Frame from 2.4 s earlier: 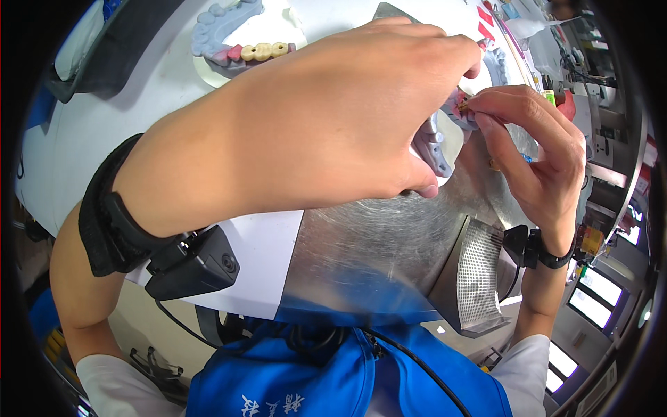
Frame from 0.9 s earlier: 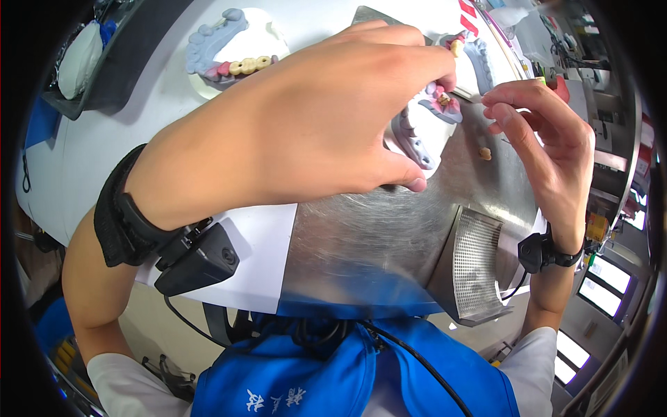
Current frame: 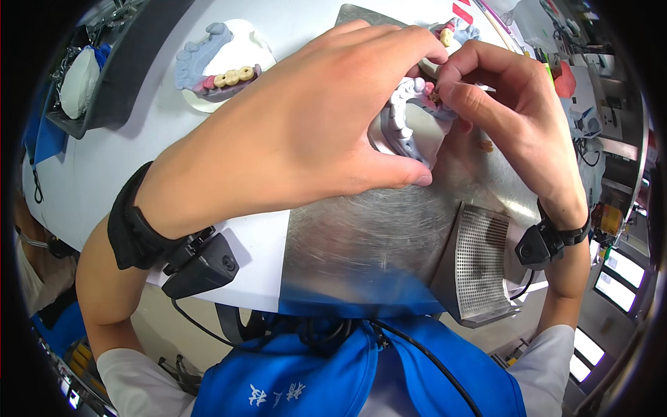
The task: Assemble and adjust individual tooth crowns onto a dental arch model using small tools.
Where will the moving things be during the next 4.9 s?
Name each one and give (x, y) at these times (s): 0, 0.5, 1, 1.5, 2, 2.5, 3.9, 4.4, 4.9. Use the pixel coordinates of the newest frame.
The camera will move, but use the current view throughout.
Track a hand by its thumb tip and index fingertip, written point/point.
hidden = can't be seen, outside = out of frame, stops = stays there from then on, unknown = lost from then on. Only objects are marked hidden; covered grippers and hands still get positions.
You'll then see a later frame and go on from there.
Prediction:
blue dental arch model on white base: (414, 123) (420, 127) (411, 123) (420, 135) (404, 138) (420, 161) stops
small ivory tooth crown: (487, 146) (487, 146) (487, 146) (487, 146) (492, 136) (455, 131) (474, 110) (470, 109) (447, 127)
left hand: (410, 157)/(436, 65) (417, 167)/(434, 69) (405, 149)/(412, 72) (408, 167)/(439, 101) (396, 180)/(421, 111) (410, 199)/(444, 110) (411, 196)/(462, 83) stops
right hand: (451, 92)/(448, 96) (456, 96)/(464, 103) (460, 109)/(462, 101) (529, 129)/(520, 116) (501, 146)/(501, 133) (467, 150)/(465, 125) (481, 130)/(472, 96) (477, 136)/(477, 107) (460, 146)/(456, 121)

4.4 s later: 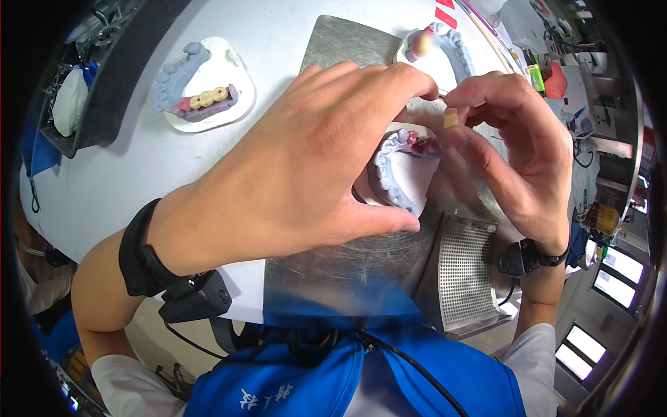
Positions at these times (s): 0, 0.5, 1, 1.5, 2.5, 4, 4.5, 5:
blue dental arch model on white base: (401, 170) (400, 169) (401, 170) (397, 176) (406, 194) stops
small ivory tooth crown: (451, 118) (428, 137) (424, 139) (418, 143) hidden (437, 177) (433, 166) (432, 166)
left hand: (393, 208)/(437, 94) (391, 208)/(441, 92) (393, 210)/(443, 98) (382, 214)/(415, 141) (383, 229)/(436, 166) (391, 233)/(435, 164) (389, 229)/(425, 153) (371, 207)/(408, 148)
right hand: (459, 146)/(458, 115) (442, 156)/(437, 131) (448, 152)/(445, 133) (525, 114)/(521, 103) (491, 187)/(500, 171) (452, 185)/(463, 170) (472, 170)/(461, 152) (472, 180)/(456, 162)

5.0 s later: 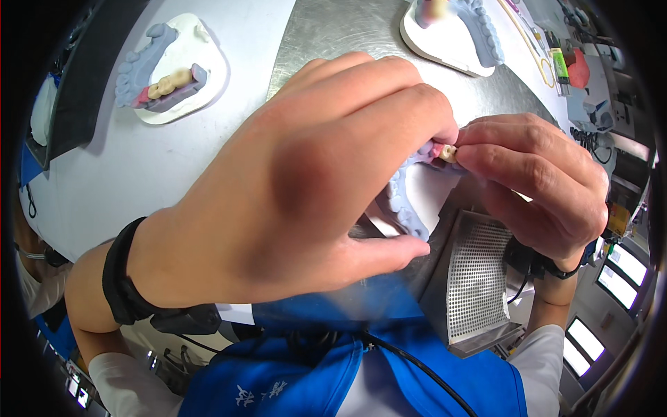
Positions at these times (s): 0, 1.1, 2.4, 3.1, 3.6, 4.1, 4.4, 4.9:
blue dental arch model on white base: (419, 191) (408, 186) (417, 184) (408, 181) (402, 175) (417, 174) (420, 175) (426, 173)
small ivory tooth crown: (448, 153) (437, 150) (446, 150) (440, 143) (431, 140) (450, 149) stops
small blue screwdriver: hidden (526, 127) (511, 125) (523, 109) (503, 116) (510, 111) (503, 115) (492, 122)
left hand: (373, 198)/(420, 129) (384, 222)/(443, 141) (391, 230)/(452, 142) (386, 226)/(451, 131) (391, 216)/(452, 138) (412, 223)/(456, 138) (413, 225)/(455, 150) (419, 222)/(453, 140)
right hand: (494, 171)/(478, 149) (536, 138)/(537, 113) (515, 153)/(510, 98) (467, 137)/(505, 103) (502, 134)/(506, 103) (502, 128)/(531, 110) (498, 130)/(525, 112) (487, 146)/(503, 119)

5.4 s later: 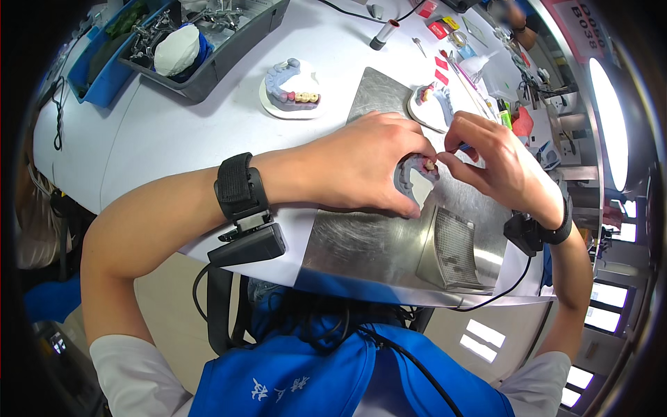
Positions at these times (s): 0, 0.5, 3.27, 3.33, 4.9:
blue dental arch model on white base: (417, 178) (410, 185) (408, 190) (409, 190) (405, 183)
small blue screwdriver: (462, 147) (467, 151) hidden hidden (432, 153)
left hand: (414, 206)/(430, 162) (427, 183)/(431, 160) (428, 177)/(430, 161) (430, 176)/(432, 159) (408, 214)/(438, 165)
right hand: (451, 161)/(462, 148) (466, 161)/(466, 151) (446, 170)/(449, 159) (443, 169)/(446, 157) (516, 201)/(522, 189)

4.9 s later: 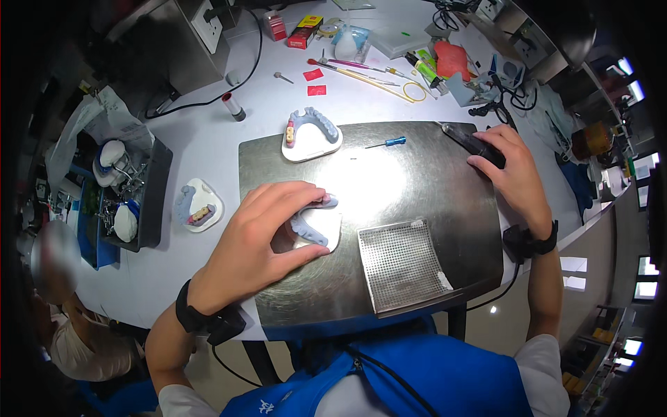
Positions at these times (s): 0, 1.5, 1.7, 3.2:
black rotary handpiece: (474, 145) (516, 155) (516, 155) (427, 125)
left hand: (323, 253)/(325, 196) outside/(142, 355) outside/(208, 236) (388, 108)/(385, 100)
right hand: (481, 153)/(482, 135) (618, 269)/(619, 250) (588, 289)/(592, 226) (445, 143)/(450, 136)

